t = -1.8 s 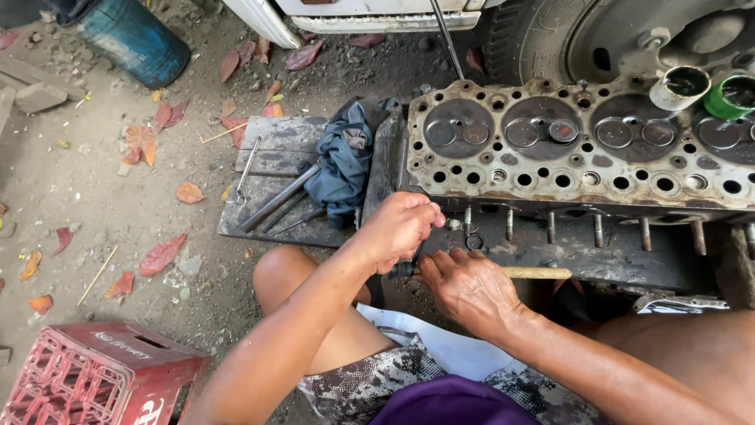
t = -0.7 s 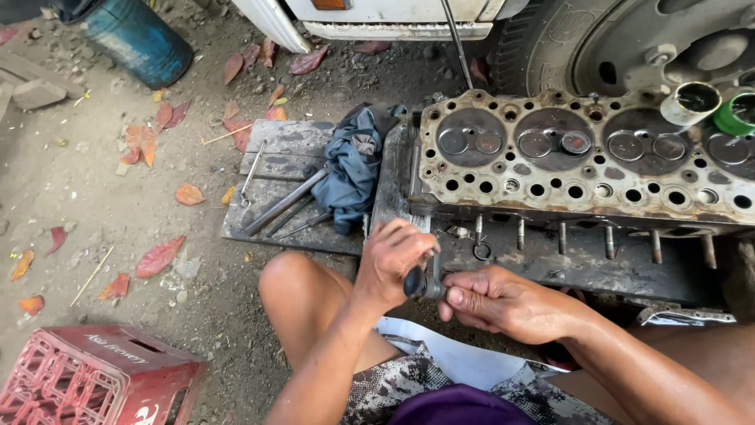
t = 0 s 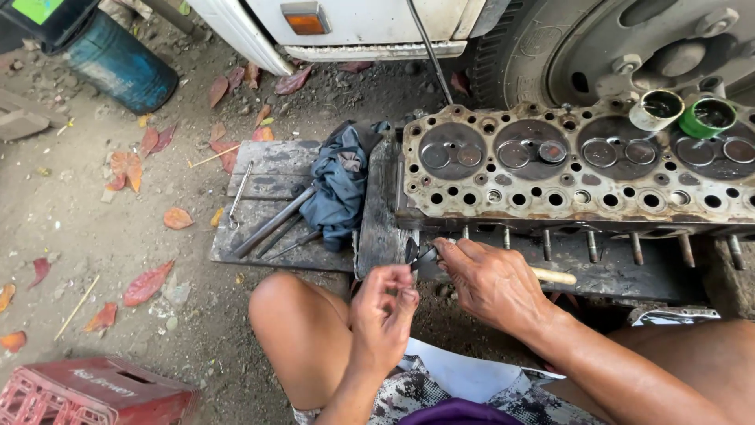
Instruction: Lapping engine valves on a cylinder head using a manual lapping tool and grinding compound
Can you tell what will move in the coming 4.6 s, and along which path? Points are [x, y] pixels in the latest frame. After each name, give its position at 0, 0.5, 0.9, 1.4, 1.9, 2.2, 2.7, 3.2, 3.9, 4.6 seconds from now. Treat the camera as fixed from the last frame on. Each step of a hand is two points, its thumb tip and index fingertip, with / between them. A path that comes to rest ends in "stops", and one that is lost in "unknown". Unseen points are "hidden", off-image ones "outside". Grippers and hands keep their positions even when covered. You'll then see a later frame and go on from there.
wooden valve lapping stick with black suction cup: [486, 266] [494, 260] [497, 270] [503, 279] [473, 303] [465, 296] [472, 288] [459, 308] [460, 280] [465, 280]
thin black rubber strip: [421, 260] [425, 266] [428, 260] [441, 277] [422, 298] [419, 296] [424, 294] [415, 296] [424, 278] [427, 282]
left hand: [416, 289]/[412, 273] [427, 276]/[432, 302] [411, 257]/[417, 276] [440, 314]/[427, 333] [414, 320]/[399, 332] [413, 320]/[400, 336] [424, 321]/[414, 335] [406, 307]/[390, 324] [426, 294]/[406, 314] [428, 301]/[426, 321]
right hand: [455, 268]/[439, 242] [461, 265]/[445, 238] [464, 272]/[462, 268] [456, 265]/[464, 263] [442, 294]/[453, 308] [433, 294]/[443, 296] [436, 281]/[455, 291] [435, 297]/[440, 313] [432, 278]/[437, 290] [431, 281]/[444, 277]

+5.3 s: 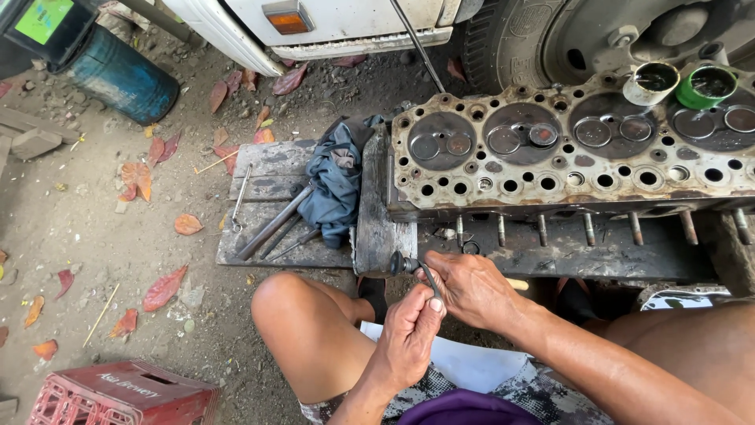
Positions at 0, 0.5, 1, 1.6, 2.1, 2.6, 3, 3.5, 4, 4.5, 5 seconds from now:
wooden valve lapping stick with black suction cup: [458, 274] [462, 261] [460, 268] [455, 376] [473, 290] [463, 268] [465, 270] [465, 272] [469, 282] [470, 275] [469, 270]
thin black rubber strip: [431, 280] [441, 273] [432, 284] [439, 379] hidden hidden hidden hidden [433, 254] [446, 243] [455, 233]
left hand: [440, 303]/[437, 321] [449, 305]/[437, 326] [418, 317]/[400, 334] [411, 351]/[407, 345] [413, 276]/[407, 279] [413, 261]/[413, 266] [408, 261]/[410, 266] [412, 256]/[414, 265] [417, 262]/[418, 258] [435, 243]/[441, 248] [464, 245]/[442, 233]
right hand: [424, 273]/[441, 278] [427, 257]/[444, 269] [432, 265]/[454, 293] [433, 397]/[484, 386] [422, 287]/[438, 290] [418, 255]/[434, 271] [423, 256]/[424, 269] [427, 254]/[430, 282] [431, 256]/[448, 280] [444, 232]/[454, 262] [460, 231]/[447, 270]

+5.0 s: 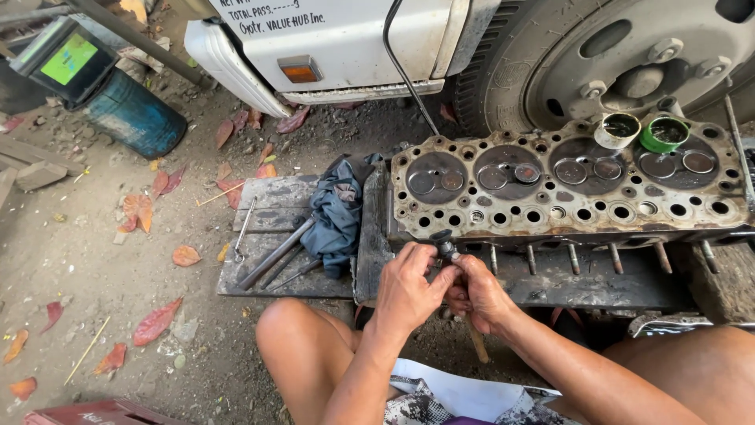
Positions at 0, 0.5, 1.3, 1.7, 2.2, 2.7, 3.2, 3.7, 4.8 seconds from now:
wooden valve lapping stick with black suction cup: [462, 293] [466, 306] [462, 285] [472, 271] [460, 285] [457, 285] [442, 353] [474, 306] [455, 292]
thin black rubber strip: [449, 256] [447, 255] [429, 263] [426, 271] [425, 289] [432, 307] [414, 341] hidden [439, 251]
left hand: [458, 268]/[438, 256] [442, 268]/[437, 275] [434, 268]/[431, 275] [416, 294]/[412, 302] [431, 313]/[433, 329] [425, 345]/[418, 361] [409, 320]/[400, 323] [416, 286]/[411, 291] [434, 260]/[431, 265]
right hand: [454, 256]/[442, 293] [447, 251]/[451, 299] [448, 248]/[443, 289] [440, 270]/[452, 270] [421, 283]/[445, 285] [428, 282]/[459, 308] [417, 362]/[462, 366] [428, 298]/[441, 312] [440, 246]/[444, 281]

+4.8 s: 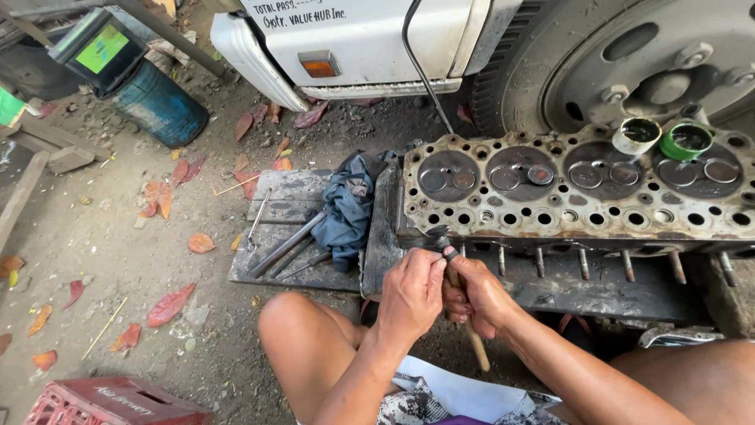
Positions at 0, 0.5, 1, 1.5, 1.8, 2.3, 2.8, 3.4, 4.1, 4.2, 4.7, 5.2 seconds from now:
wooden valve lapping stick with black suction cup: [461, 295] [463, 299] [464, 306] [457, 288] [440, 282] [429, 298] [411, 312] [413, 296] [381, 315] [384, 310] [308, 249] [314, 194]
thin black rubber strip: [447, 253] [450, 256] [447, 259] [438, 268] [420, 273] [411, 293] [398, 311] [386, 284] [353, 276] [356, 274] [286, 212] [315, 188]
blue-grey rag: [348, 210] [348, 210] [348, 210] [348, 210] [348, 210] [348, 210] [348, 210] [348, 210] [348, 210] [348, 210] [348, 210] [366, 181]
left hand: [441, 261]/[438, 266] [451, 268]/[439, 254] [448, 270]/[441, 259] [431, 278]/[439, 261] [420, 284]/[419, 256] [416, 304]/[414, 280] [389, 325]/[400, 300] [378, 290]/[390, 265] [347, 269]/[350, 255] [353, 274]/[358, 260] [274, 214]/[291, 196] [320, 179]/[316, 149]
right hand: [448, 248]/[450, 283] [461, 254]/[448, 295] [465, 262]/[455, 305] [449, 272]/[449, 306] [431, 283]/[434, 277] [427, 306]/[429, 299] [417, 312]/[418, 305] [414, 289]/[405, 280] [356, 291]/[361, 284] [354, 290]/[360, 288] [362, 219]/[354, 192] [383, 141]/[378, 138]

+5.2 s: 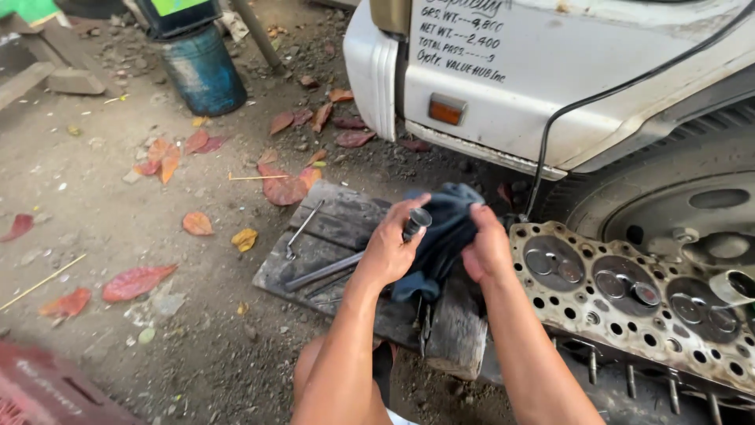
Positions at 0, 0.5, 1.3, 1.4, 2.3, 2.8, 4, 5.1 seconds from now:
wooden valve lapping stick with black suction cup: [409, 234] [414, 228] [398, 248] [392, 244] [731, 266] [742, 246] [684, 259] [688, 266]
thin black rubber strip: [412, 228] [415, 223] [386, 208] [381, 208] [712, 293] hidden hidden hidden
blue-grey rag: [441, 234] [437, 208] [422, 201] [422, 216] [451, 248] stops
left hand: [423, 221]/[426, 191] [425, 216]/[426, 203] [408, 199]/[407, 188] [401, 202]/[397, 193] [740, 300]/[710, 221] outside outside/[754, 255] outside/[750, 255]
right hand: [473, 202]/[464, 198] [459, 178]/[437, 169] [412, 218]/[411, 243] [413, 216]/[413, 238] [754, 259]/[709, 248] [695, 267]/[699, 270] [642, 286]/[658, 301] [630, 293]/[641, 307]

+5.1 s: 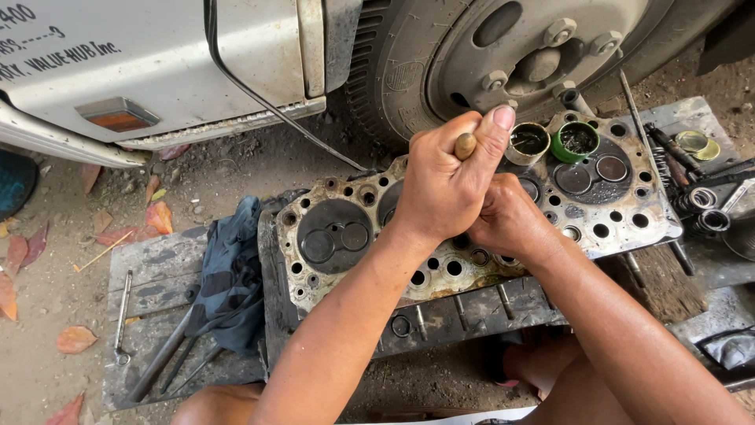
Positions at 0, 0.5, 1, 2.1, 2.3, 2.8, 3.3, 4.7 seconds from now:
wooden valve lapping stick with black suction cup: [460, 183] [456, 198] [450, 202] [442, 183] [443, 195] [449, 192] [444, 188] [448, 179]
left hand: [504, 116]/[476, 175] [499, 138]/[468, 190] [487, 140]/[459, 192] [471, 121]/[458, 175] [486, 134]/[454, 183] [503, 137]/[470, 188] [485, 130]/[472, 175] [496, 121]/[465, 171]
right hand: [448, 213]/[462, 224] [451, 223]/[460, 230] [452, 223]/[458, 228] [467, 221]/[464, 221] [475, 217]/[470, 216] [440, 231]/[438, 217] [446, 219]/[441, 207] [462, 229]/[457, 207]

